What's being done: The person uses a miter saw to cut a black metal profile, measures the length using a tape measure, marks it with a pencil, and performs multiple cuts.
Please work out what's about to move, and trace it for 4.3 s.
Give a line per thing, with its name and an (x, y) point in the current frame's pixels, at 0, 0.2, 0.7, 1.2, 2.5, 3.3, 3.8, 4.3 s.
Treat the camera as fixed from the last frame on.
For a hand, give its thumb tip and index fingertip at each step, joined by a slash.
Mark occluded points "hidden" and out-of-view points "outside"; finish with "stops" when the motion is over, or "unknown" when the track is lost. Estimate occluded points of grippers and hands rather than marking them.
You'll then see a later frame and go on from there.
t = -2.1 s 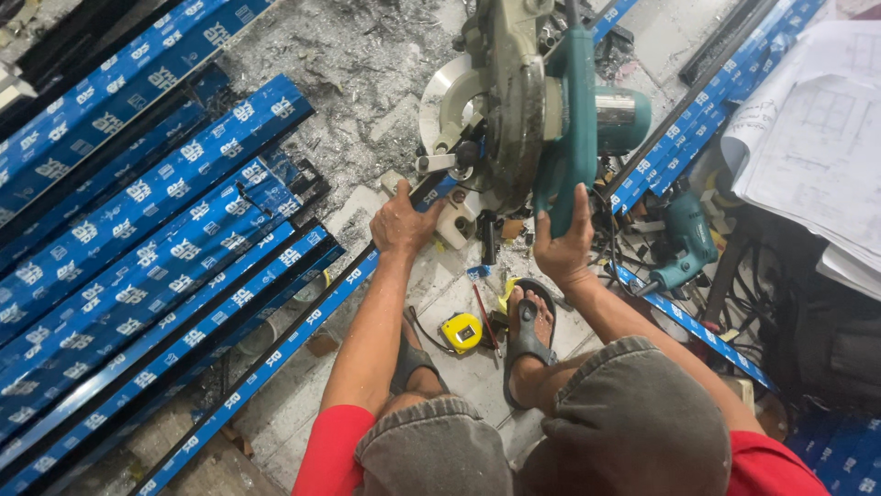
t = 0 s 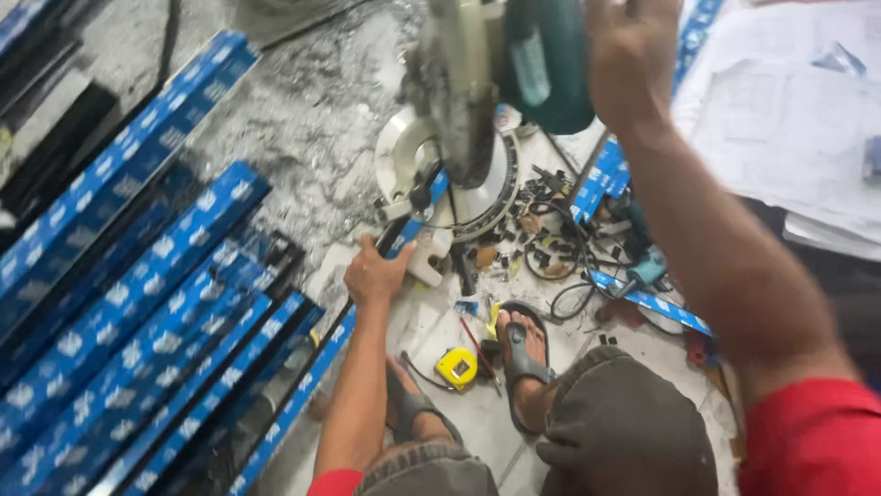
long black metal profile with blue film: (330, 347) (337, 335) (365, 288) (355, 297) (298, 383) (302, 379) (314, 384) (320, 390)
black metal profile section with blue film: (519, 52) (519, 52) outside (653, 61) (608, 137) (584, 145) stops
left hand: (412, 246)/(366, 236) (407, 241)/(365, 232) (394, 263)/(369, 246) (370, 281)/(362, 277) (371, 286)/(345, 291) (359, 283)/(357, 303) (381, 297)/(368, 310) (393, 311)/(368, 315)

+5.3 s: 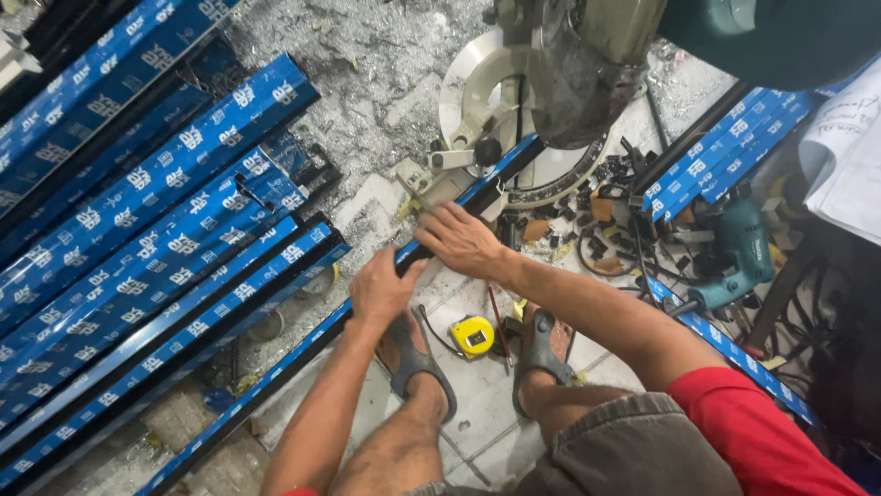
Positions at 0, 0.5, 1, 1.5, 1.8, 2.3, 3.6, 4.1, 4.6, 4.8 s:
teal and grey miter saw: (606, 58) (606, 58) (606, 58) (606, 58) (606, 58) (606, 58) (606, 58) (606, 58) (602, 41) (597, 40)
long black metal profile with blue film: (330, 325) (339, 304) (332, 289) (340, 277) (339, 277) (322, 305) (311, 323) (311, 319) (310, 322) (309, 326)
left hand: (422, 261)/(400, 257) (446, 224)/(415, 195) (448, 214)/(423, 190) (457, 204)/(424, 193) (458, 204)/(425, 192) (457, 204)/(424, 188) (460, 207)/(424, 188) (459, 203)/(423, 182) (458, 202)/(417, 181) (458, 203)/(418, 176)
right hand: (424, 243)/(415, 230) (458, 224)/(478, 181) (464, 206)/(472, 175) (465, 212)/(479, 174) (466, 205)/(480, 171) (500, 185)/(503, 158) (488, 168)/(484, 137) (480, 163)/(496, 144) (828, 1)/(790, 14) outside/(765, 13)

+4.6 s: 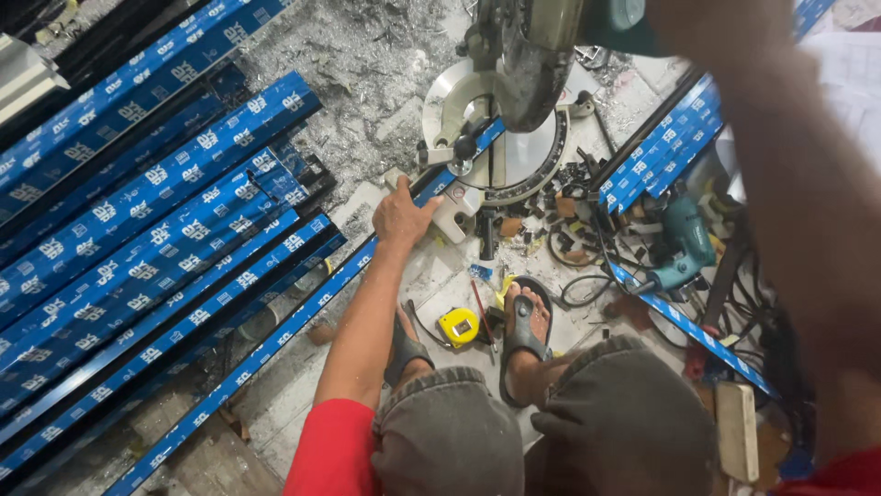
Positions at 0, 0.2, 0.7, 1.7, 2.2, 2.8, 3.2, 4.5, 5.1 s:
teal and grey miter saw: (546, 48) (544, 50) (554, 76) (561, 93) (563, 90) (565, 91) (563, 93) (548, 106) (540, 111)
right hand: (693, 8)/(672, 19) (669, 10)/(657, 22) (593, 110)/(655, 8) (563, 172)/(623, 104) (568, 172)/(621, 104) (566, 174)/(618, 106) (564, 175)/(614, 112) (546, 195)/(589, 154) (541, 202)/(581, 169)

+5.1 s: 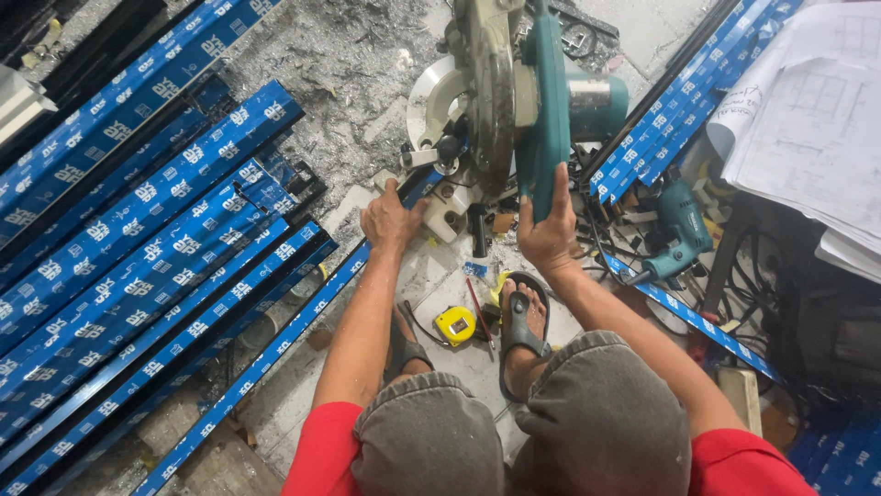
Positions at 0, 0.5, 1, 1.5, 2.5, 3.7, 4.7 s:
teal and grey miter saw: (520, 107) (519, 77) (521, 30) (515, 42) stops
long black metal profile with blue film: (303, 320) (302, 315) (308, 310) (308, 308) (287, 344) (318, 312) (441, 210)
left hand: (424, 203)/(398, 189) (428, 197)/(396, 185) (425, 196)/(393, 187) (426, 197)/(398, 192) (426, 202)/(401, 188) (432, 215)/(417, 238) (383, 280)/(365, 257)
right hand: (529, 198)/(566, 163) (562, 129)/(605, 46) outside (464, 119)/(467, 105) (432, 157)/(454, 140) (454, 248)/(460, 252) (458, 310)/(452, 284)

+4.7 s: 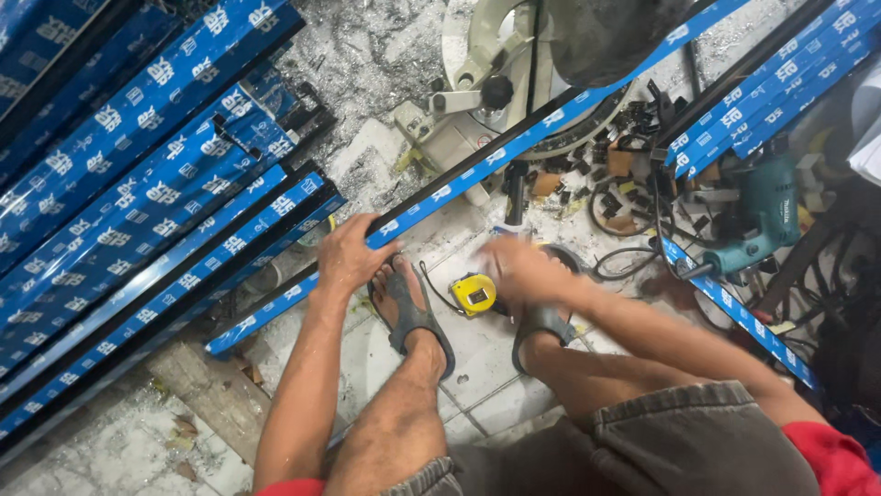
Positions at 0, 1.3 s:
long black metal profile with blue film: (475, 168) (457, 186)
yellow tape measure: (474, 293) (293, 379)
left hand: (399, 247)/(380, 217) (319, 338)/(326, 351)
right hand: (481, 284)/(477, 251) (667, 104)/(672, 90)

